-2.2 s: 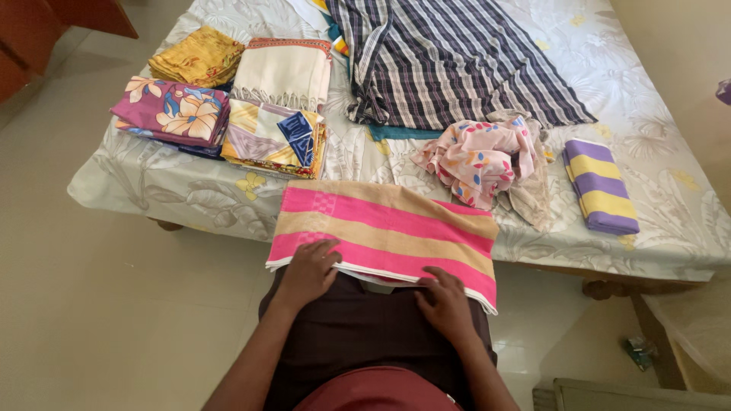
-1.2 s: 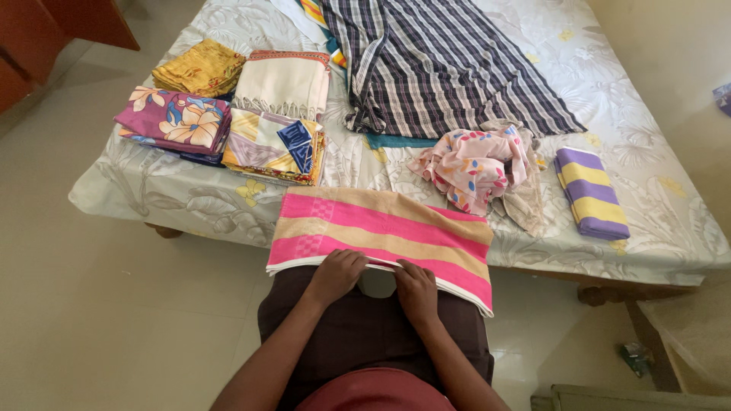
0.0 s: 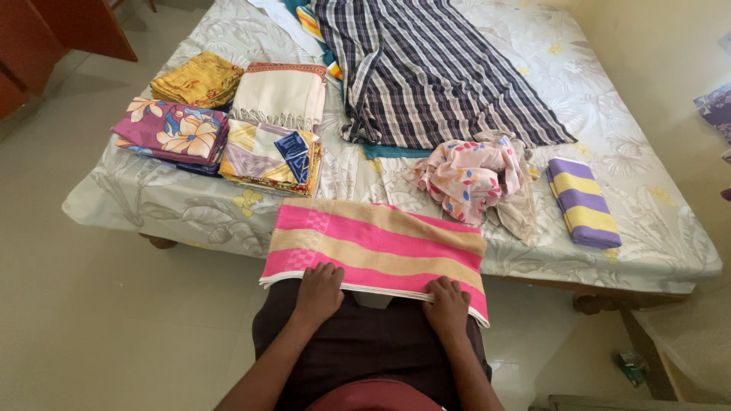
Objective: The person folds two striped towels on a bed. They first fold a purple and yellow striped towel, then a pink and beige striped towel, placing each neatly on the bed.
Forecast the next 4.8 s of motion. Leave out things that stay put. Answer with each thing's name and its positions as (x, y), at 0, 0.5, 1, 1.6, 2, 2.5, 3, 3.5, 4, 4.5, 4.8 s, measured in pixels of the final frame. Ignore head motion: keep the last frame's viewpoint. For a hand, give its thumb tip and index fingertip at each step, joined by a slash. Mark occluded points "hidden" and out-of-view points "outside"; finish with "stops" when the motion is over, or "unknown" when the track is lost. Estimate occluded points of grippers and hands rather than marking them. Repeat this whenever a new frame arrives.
left hand: (337, 290)/(338, 280) (311, 287)/(311, 277) (279, 199)/(273, 212) (280, 195)/(279, 202) (269, 203)/(268, 216) (277, 202)/(279, 204) (286, 205)/(287, 217) (281, 209)/(282, 198) (282, 204)/(275, 186) (285, 209)/(281, 219) (275, 237)/(275, 246)
right hand: (427, 300)/(428, 291) (473, 312)/(473, 302) (487, 233)/(486, 242) (471, 215)/(471, 221) (474, 214)/(472, 220) (478, 215)/(474, 222) (474, 219)/(473, 229) (471, 225)/(474, 224) (468, 226)/(472, 225) (464, 249)/(461, 257) (470, 278)/(461, 287)

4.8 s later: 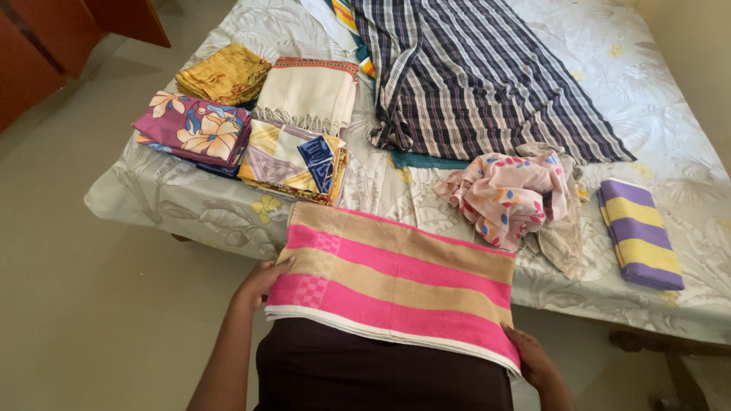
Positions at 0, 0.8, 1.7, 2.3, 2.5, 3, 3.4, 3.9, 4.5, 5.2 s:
pink and beige striped towel: (395, 283) (397, 288) (354, 282) (331, 291) (339, 286) (347, 279) (330, 274) (326, 278) (329, 277) (367, 256)
left hand: (293, 259)/(293, 266) (272, 290)/(268, 296) (334, 238)/(354, 245) (340, 279)/(340, 265) (335, 279)/(341, 262) (342, 296)/(336, 285) (275, 301)/(271, 287) (280, 295)/(280, 296) (302, 217)/(302, 219) (326, 201)/(326, 189)
right hand: (504, 322)/(492, 329) (517, 350)/(511, 354) (336, 285)/(334, 274) (359, 274)/(357, 259) (400, 309)/(406, 284) (419, 260)/(423, 256) (329, 182)/(324, 176) (359, 236)/(368, 223) (377, 243)/(377, 235) (444, 237)/(455, 229)

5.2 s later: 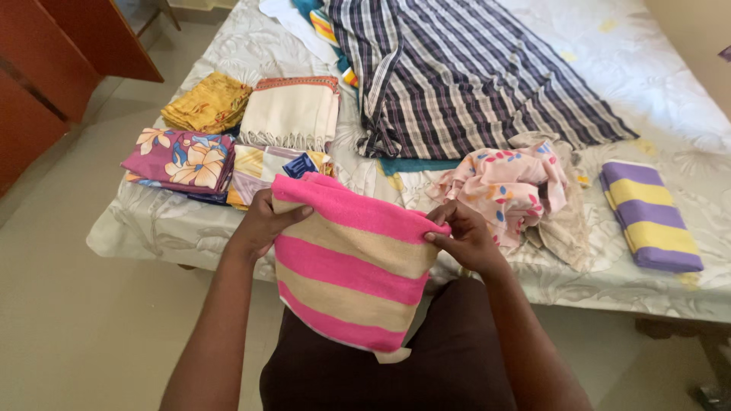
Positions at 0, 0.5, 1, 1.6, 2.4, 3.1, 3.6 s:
pink and beige striped towel: (352, 263) (380, 246) (406, 290) (413, 328) (421, 348) (415, 272) (426, 152)
left hand: (307, 212)/(308, 200) (334, 225)/(337, 206) (320, 240)/(309, 230) (325, 292)/(324, 251) (320, 289)/(292, 280) (335, 218)/(345, 198) (351, 147)/(354, 134)
right hand: (428, 236)/(437, 228) (489, 244)/(499, 223) (555, 314)/(574, 302) (559, 306)/(574, 290) (587, 316)/(589, 281) (536, 226)/(532, 208) (497, 170)/(503, 151)

